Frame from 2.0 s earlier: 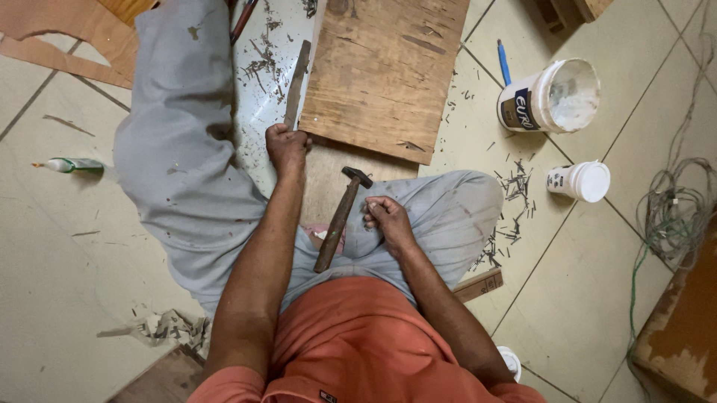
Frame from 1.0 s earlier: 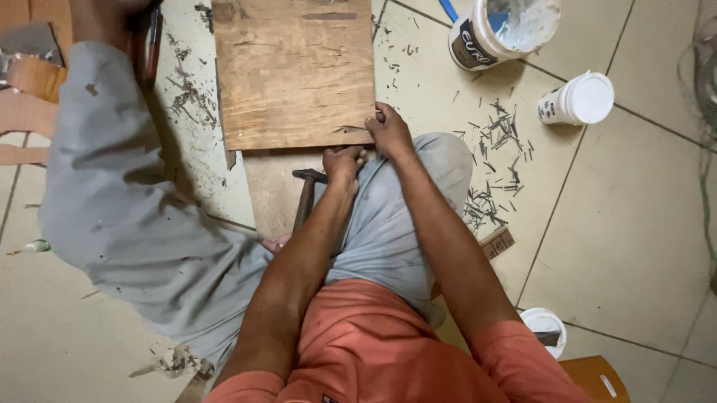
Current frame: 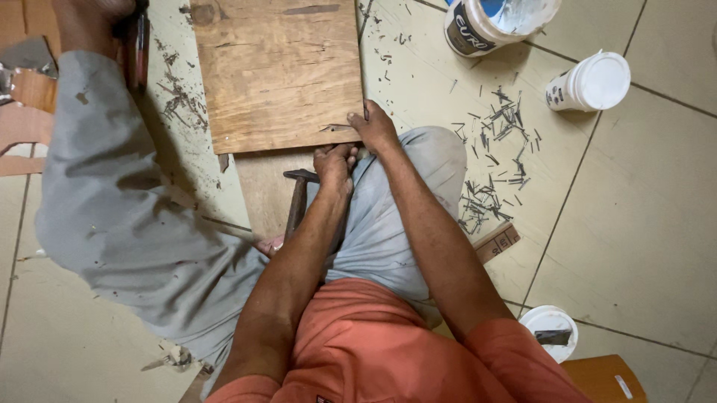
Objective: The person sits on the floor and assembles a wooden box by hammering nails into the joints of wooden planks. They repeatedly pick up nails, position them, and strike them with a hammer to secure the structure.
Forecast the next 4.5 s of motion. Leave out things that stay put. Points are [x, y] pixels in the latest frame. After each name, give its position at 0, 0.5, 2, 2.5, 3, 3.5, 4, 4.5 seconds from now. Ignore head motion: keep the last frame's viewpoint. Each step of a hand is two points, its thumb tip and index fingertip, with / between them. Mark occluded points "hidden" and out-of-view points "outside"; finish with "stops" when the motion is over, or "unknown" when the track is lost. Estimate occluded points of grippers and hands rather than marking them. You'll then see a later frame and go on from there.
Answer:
left hand: [351, 138]/[341, 133] [352, 139]/[344, 132] [327, 147]/[331, 138] [319, 143]/[319, 139] [327, 136]/[328, 130] [328, 137]/[327, 134] stops
right hand: [345, 112]/[354, 101] [348, 112]/[358, 100] [338, 126]/[354, 104] [333, 128]/[347, 109] [329, 130]/[342, 111] [333, 129]/[344, 112] [335, 131]/[346, 112] [344, 127]/[341, 124]

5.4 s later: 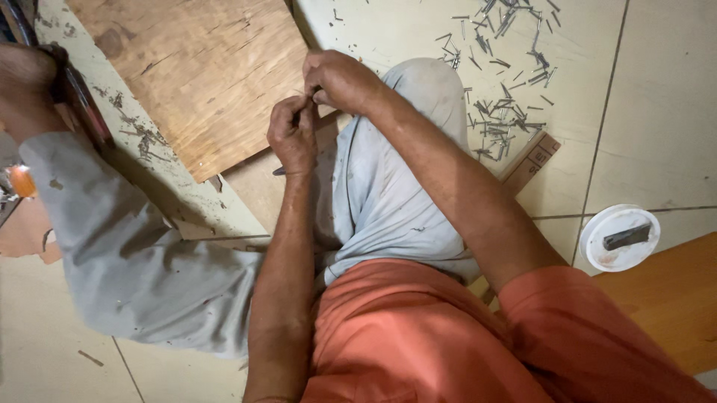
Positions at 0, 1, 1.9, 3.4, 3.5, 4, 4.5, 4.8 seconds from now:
hammer with dark handle: hidden [301, 218] [299, 154] [284, 161] [266, 156] [259, 167] [173, 218] [281, 159]
left hand: [306, 104]/[303, 102] [311, 213]/[292, 196] [316, 185]/[297, 164] [295, 198]/[297, 187] [283, 212]/[286, 197] [284, 228]/[285, 208] [271, 237]/[277, 237] [306, 184]/[305, 187]
right hand: [315, 100]/[312, 94] [322, 99]/[320, 91] [324, 97]/[316, 87] [282, 43]/[297, 27] [284, 44]/[301, 30] [287, 46]/[300, 29] [284, 45]/[297, 28] [288, 47]/[305, 28]

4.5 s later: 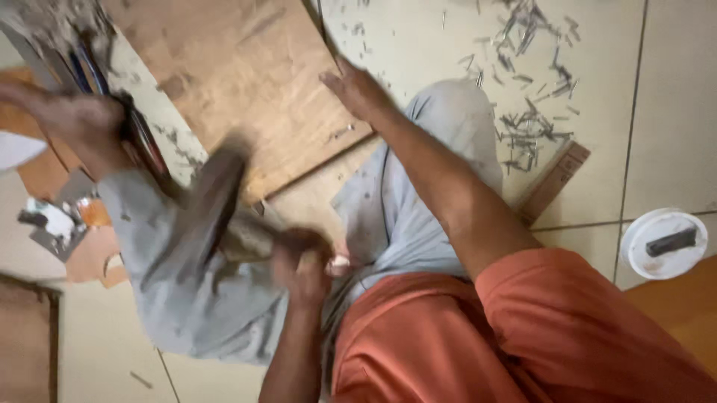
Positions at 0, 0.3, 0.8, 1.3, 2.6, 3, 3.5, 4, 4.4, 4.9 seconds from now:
hammer with dark handle: [247, 229] [325, 177] [335, 173] [325, 179] [318, 165] [323, 217] [324, 223] [321, 216] [330, 203] [325, 233]
left hand: [322, 249]/[325, 249] [345, 200]/[343, 203] [340, 206]/[335, 207] [335, 213]/[332, 217] [328, 206]/[327, 210] [330, 252]/[330, 247] [310, 250]/[293, 238] [315, 237]/[288, 223] [338, 211]/[323, 197] [335, 242]/[320, 228]
right hand: [321, 75]/[330, 59] [323, 76]/[337, 59] [318, 73]/[335, 50] [317, 76]/[329, 53] [319, 77]/[332, 53] [332, 104]/[342, 64] [528, 148]/[529, 143] [536, 139]/[545, 138] [543, 130]/[549, 134] [556, 128]/[558, 128]

